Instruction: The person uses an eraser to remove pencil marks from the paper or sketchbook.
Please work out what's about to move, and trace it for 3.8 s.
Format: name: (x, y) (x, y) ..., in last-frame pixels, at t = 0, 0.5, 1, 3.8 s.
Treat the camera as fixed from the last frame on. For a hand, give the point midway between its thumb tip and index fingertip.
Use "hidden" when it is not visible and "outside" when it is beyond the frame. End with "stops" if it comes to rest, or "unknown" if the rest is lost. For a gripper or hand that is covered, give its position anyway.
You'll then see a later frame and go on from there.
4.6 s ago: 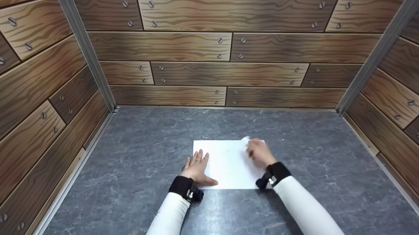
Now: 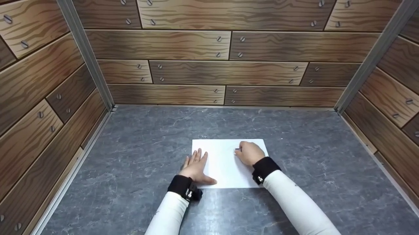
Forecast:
white eraser with dark sleeve: (237, 151) (235, 152) (232, 152) (218, 159)

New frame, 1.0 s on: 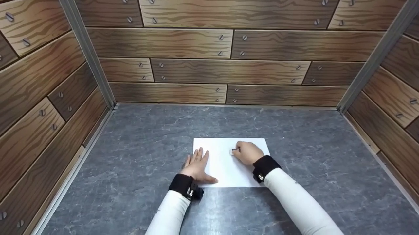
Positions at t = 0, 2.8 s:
white eraser with dark sleeve: (234, 151) (219, 159)
right hand: (241, 153) (224, 163)

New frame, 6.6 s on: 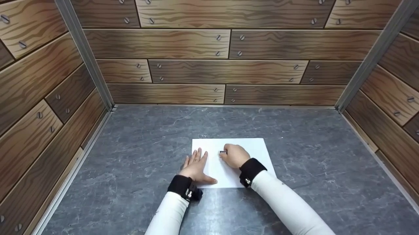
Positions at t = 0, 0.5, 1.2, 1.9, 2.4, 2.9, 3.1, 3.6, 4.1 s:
white eraser with dark sleeve: (222, 153) (217, 157) (219, 155) (224, 154) (227, 152) (230, 149) (224, 151) (228, 149) (236, 147)
right hand: (227, 158) (225, 159) (226, 158) (231, 158) (233, 156) (236, 152) (231, 154) (234, 153) (241, 150)

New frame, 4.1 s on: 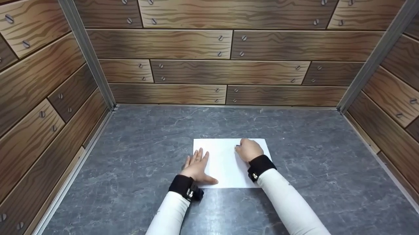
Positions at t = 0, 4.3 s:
right hand: (242, 150) (237, 157)

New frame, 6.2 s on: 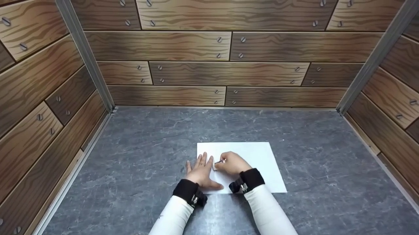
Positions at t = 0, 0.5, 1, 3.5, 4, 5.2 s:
white eraser with dark sleeve: (218, 164) (220, 162) (221, 158) (219, 165) (222, 163) (234, 155)
right hand: (227, 165) (229, 164) (231, 160) (229, 161) (233, 159) (239, 154)

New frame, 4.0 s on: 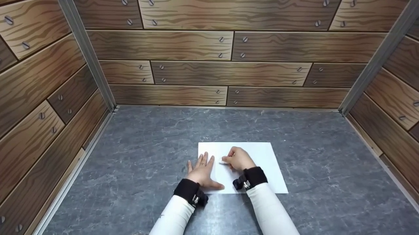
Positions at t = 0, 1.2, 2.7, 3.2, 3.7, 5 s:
white eraser with dark sleeve: (223, 163) (235, 155) (230, 159) (230, 160) (231, 158) (228, 155)

